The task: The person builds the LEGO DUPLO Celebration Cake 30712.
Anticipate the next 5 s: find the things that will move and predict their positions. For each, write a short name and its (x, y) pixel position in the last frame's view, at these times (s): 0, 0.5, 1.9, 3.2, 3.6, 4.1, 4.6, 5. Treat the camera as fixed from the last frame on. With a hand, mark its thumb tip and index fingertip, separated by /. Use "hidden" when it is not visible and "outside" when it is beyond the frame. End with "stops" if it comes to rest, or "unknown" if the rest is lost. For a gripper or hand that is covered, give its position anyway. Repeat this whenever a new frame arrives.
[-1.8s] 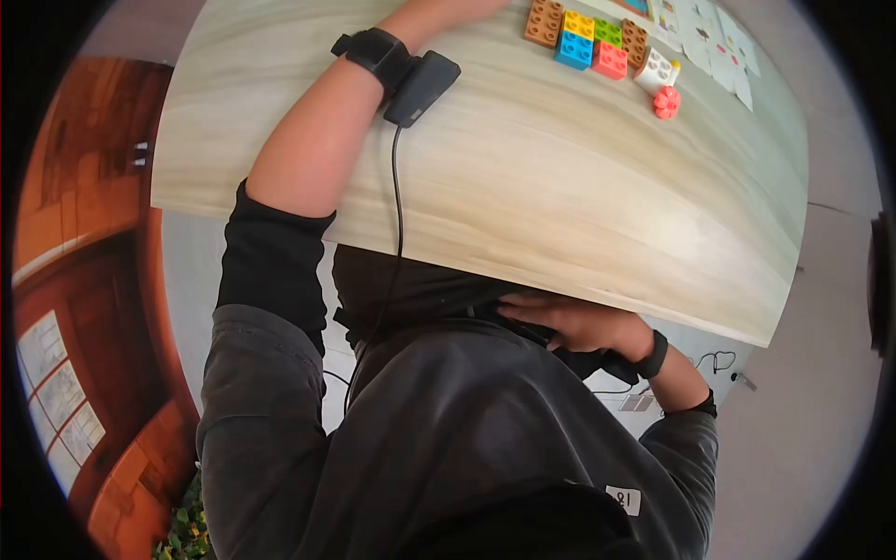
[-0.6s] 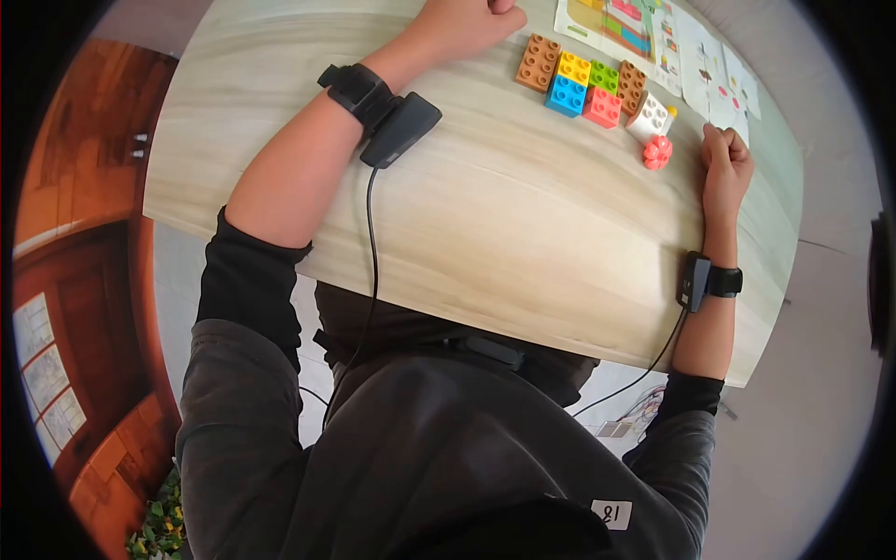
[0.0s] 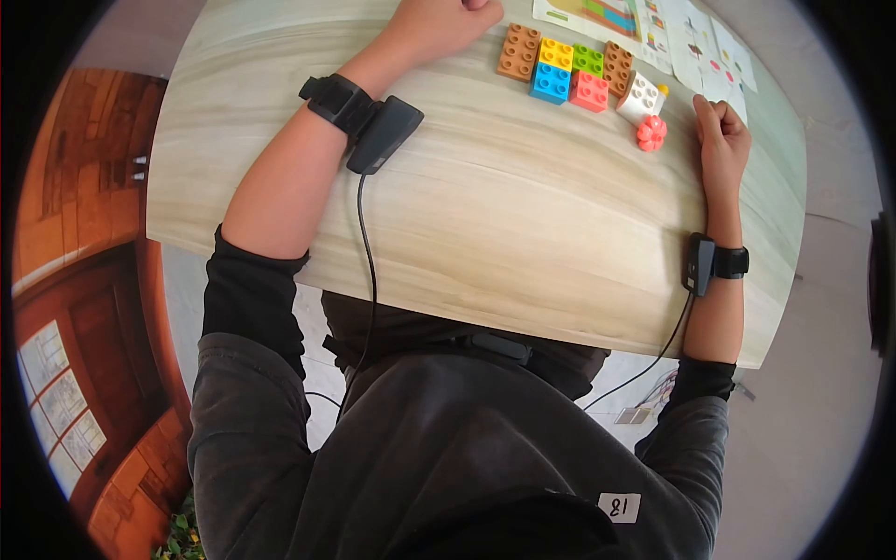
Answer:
white rounded brick: (640, 97) (640, 97) (640, 97) (640, 97) (640, 97) (640, 97) (634, 81) (636, 77)
coral flower piece: (651, 133) (651, 133) (651, 133) (646, 121) (646, 119) (655, 116) (656, 111) (665, 119)
left hand: (493, 6)/(464, 10) (491, 6)/(464, 11) (499, 8)/(464, 9) outside/(460, 3) outside outside outside unknown

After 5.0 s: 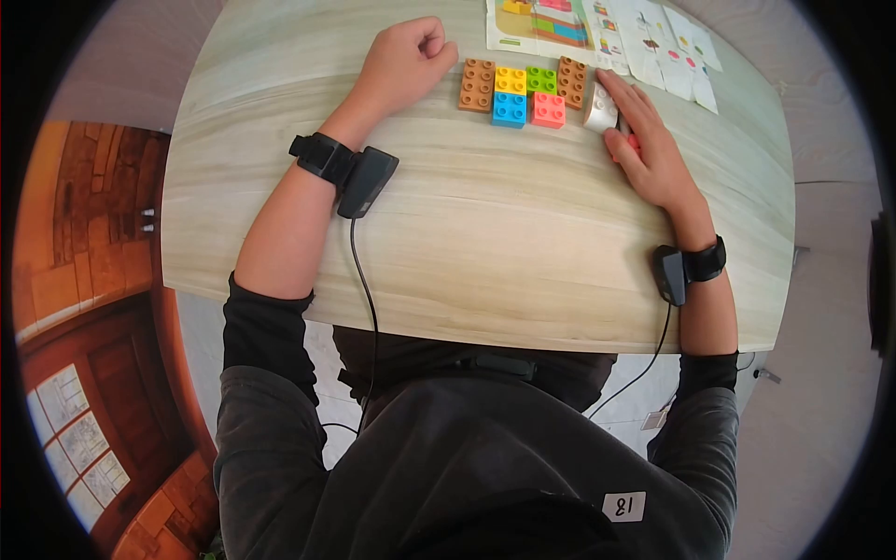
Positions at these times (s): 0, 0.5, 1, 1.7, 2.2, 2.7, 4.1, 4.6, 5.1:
coral flower piece: (629, 144) (645, 143) (648, 135) (661, 129) (669, 121) (679, 123) (679, 125) (681, 119) (677, 116)
white candle with yellow flame: hidden hidden hidden hidden (655, 110) hidden (693, 103) hidden hidden
right hand: (608, 127)/(600, 71) (622, 122)/(613, 76) (620, 111)/(610, 90) (632, 98)/(633, 89) (632, 93)/(639, 84) (662, 92)/(651, 75) (683, 89)/(679, 71) (691, 85)/(682, 65) (685, 93)/(686, 60)

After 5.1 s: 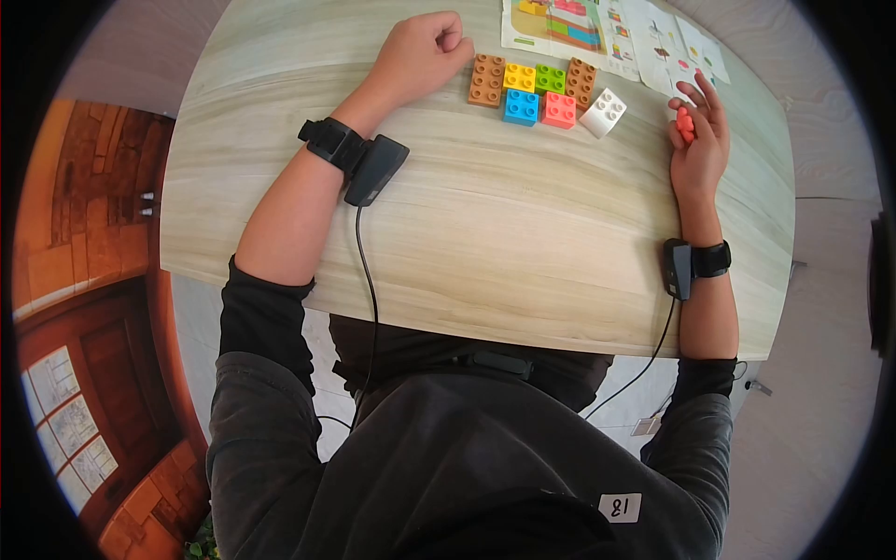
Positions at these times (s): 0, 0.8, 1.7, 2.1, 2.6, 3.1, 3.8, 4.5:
coral flower piece: (685, 125) (649, 142) (641, 141) (642, 138) (644, 135) (644, 138) (637, 135) (637, 132)
brown 2x4 plate: (580, 83) (580, 83) (586, 94) (588, 88) (587, 87) (580, 103) (579, 105) (585, 98)
left hand: (465, 42)/(442, 50) (463, 33)/(436, 46) (586, 120)/(601, 76) (580, 116)/(595, 78) (578, 115)/(595, 79) (580, 116)/(584, 95) (579, 123)/(581, 104) (569, 114)/(579, 96)
right hand: (693, 103)/(696, 70) (604, 137)/(616, 85) (603, 131)/(606, 83) (606, 117)/(610, 79) (604, 119)/(609, 81) (604, 125)/(606, 88) (593, 130)/(603, 81) (592, 124)/(605, 77)

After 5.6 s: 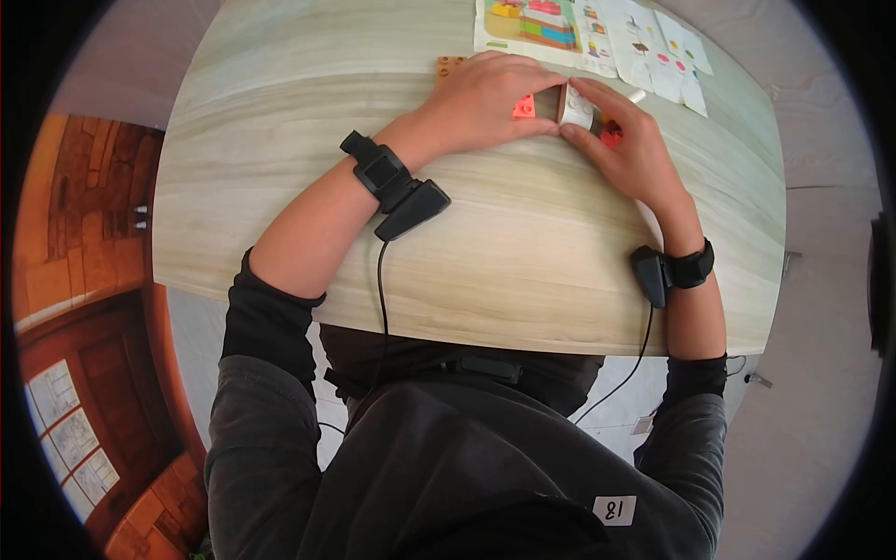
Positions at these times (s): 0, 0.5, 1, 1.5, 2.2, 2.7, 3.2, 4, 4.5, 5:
white rounded brick: (575, 108) (574, 106) (574, 108) (545, 82) (544, 91) (531, 87) (541, 89) (537, 87) (538, 87) (559, 82)
coral flower piece: (610, 134) (610, 128) (611, 132) (583, 103) (580, 110) (571, 110) (577, 112) (575, 112) (574, 113) (582, 113)
white candle with yellow flame: (636, 97) (635, 93) (634, 94) (605, 59) (600, 65) (593, 64) (601, 67) (597, 66) (598, 66) (586, 94)
brown 2x4 plate: (561, 105) (559, 104) (558, 107) hidden hidden (514, 86) (514, 86) (515, 87) (518, 87) (539, 82)
blue 2x2 brick: hidden hidden (493, 114) (494, 100) (493, 102) (493, 101) (486, 100) (493, 100) stops
coral 2x2 brick: (524, 106) (524, 106) (517, 111) (497, 100) (505, 102) (501, 103) (510, 101) (513, 100) (515, 100) (525, 97)
left hand: (550, 123)/(561, 78) (549, 126)/(567, 70) (522, 132)/(539, 82) (524, 119)/(524, 65) (519, 124)/(529, 33) (523, 123)/(530, 35) (511, 121)/(519, 61) (513, 116)/(510, 56) (521, 118)/(514, 61) (517, 111)/(516, 66)
right hand: (565, 129)/(579, 82) (565, 126)/(573, 79) (565, 131)/(569, 82) (534, 108)/(538, 52) (533, 118)/(537, 58) (521, 117)/(528, 54) (533, 119)/(536, 59) (528, 120)/(530, 54) (531, 119)/(529, 52) (541, 103)/(547, 69)

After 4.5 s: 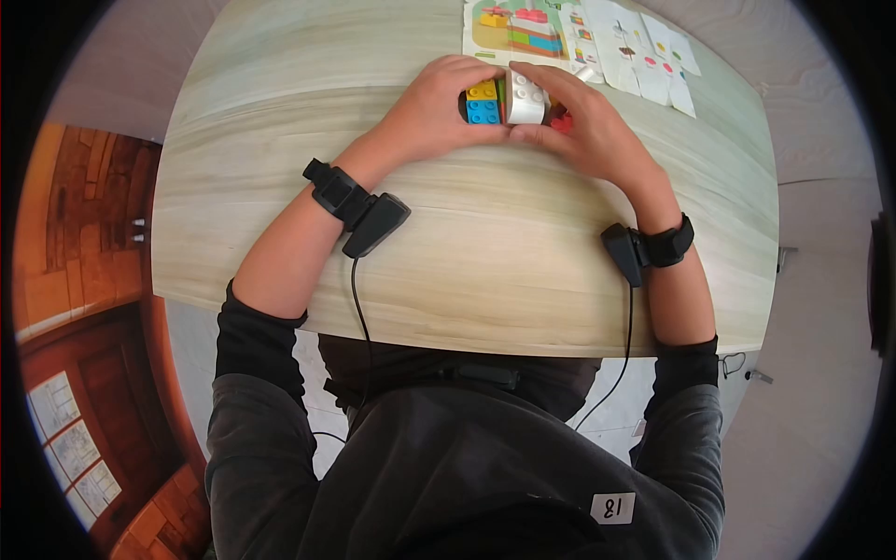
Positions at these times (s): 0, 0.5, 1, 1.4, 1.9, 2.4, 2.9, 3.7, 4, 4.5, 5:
white rounded brick: (525, 98) (545, 92) (544, 91) (545, 101) (578, 151) (549, 154) (550, 101) (550, 95) (529, 106) (533, 104) (526, 104)
coral flower piece: (561, 122) (569, 122) (578, 123) (584, 124) (615, 155) (589, 157) (591, 123) (588, 120) (567, 124) stops
white candle with yellow flame: (584, 74) (573, 103) (572, 103) (575, 110) (600, 134) (574, 131) (576, 104) (574, 101) (581, 73) stops
brown 2x4 plate: (505, 98) (526, 93) (524, 92) (525, 101) (556, 152) (531, 156) hidden hidden hidden hidden hidden
coral 2x2 brick: (503, 112) (513, 109) (517, 111) (517, 119) (532, 124) (514, 117) (522, 117) (517, 115) (506, 116) (509, 118) hidden
left hand: (509, 129)/(501, 72) (506, 122)/(503, 77) (506, 119)/(493, 94) (506, 120)/(490, 98) (505, 122)/(488, 99) (511, 133)/(490, 102) (509, 126)/(493, 85) (508, 128)/(492, 94) (503, 129)/(487, 107) stops
right hand: (519, 129)/(516, 63) (528, 114)/(534, 79) (526, 111)/(537, 78) (529, 124)/(532, 87) (568, 180)/(562, 122) (547, 186)/(532, 123) (536, 129)/(542, 86) (533, 121)/(539, 77) (521, 138)/(517, 73) (524, 135)/(521, 71) (518, 143)/(521, 73)

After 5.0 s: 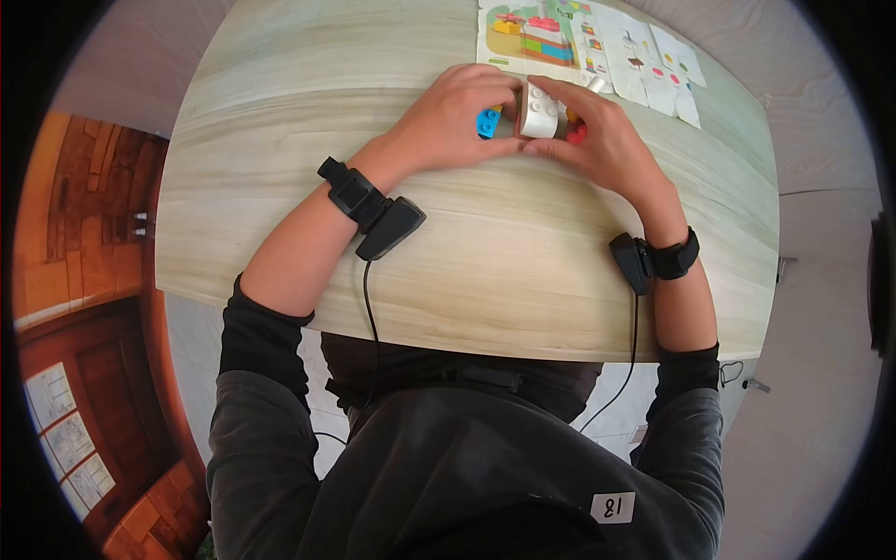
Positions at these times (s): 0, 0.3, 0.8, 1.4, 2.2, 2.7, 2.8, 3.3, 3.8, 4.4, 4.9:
white rounded brick: (539, 111) (537, 115) (550, 107) (548, 106) (531, 103) (536, 97) (530, 95) (527, 96) (524, 97) (526, 95) (519, 87)
coral flower piece: (577, 134) (576, 137) (586, 129) (585, 131) (567, 124) (570, 119) (565, 117) (563, 119) (592, 108) hidden hidden
white candle with yellow flame: (594, 84) (591, 88) (604, 88) (605, 87) (589, 72) (591, 68) (589, 67) (574, 79) (560, 89) (523, 35) (518, 35)
yellow 2x2 brick: (494, 108) (494, 108) (503, 109) (500, 101) (503, 95) (506, 92) (504, 93) hidden hidden hidden hidden
left hand: (520, 140)/(504, 113) (519, 146)/(505, 111) (517, 141)/(514, 105) (508, 133)/(520, 93) (511, 135)/(517, 72) (516, 137)/(517, 64) (516, 137)/(517, 63) (519, 133)/(522, 65) (520, 142)/(516, 67) (521, 140)/(515, 67) (518, 126)/(512, 53)
right hand: (530, 149)/(535, 80) (531, 152)/(529, 81) (538, 137)/(546, 77) (538, 136)/(543, 74) (518, 133)/(525, 64) (521, 124)/(528, 59) (517, 126)/(522, 57) (514, 126)/(520, 59) (537, 109)/(543, 64) (539, 90)/(541, 61) (534, 76)/(516, 50)

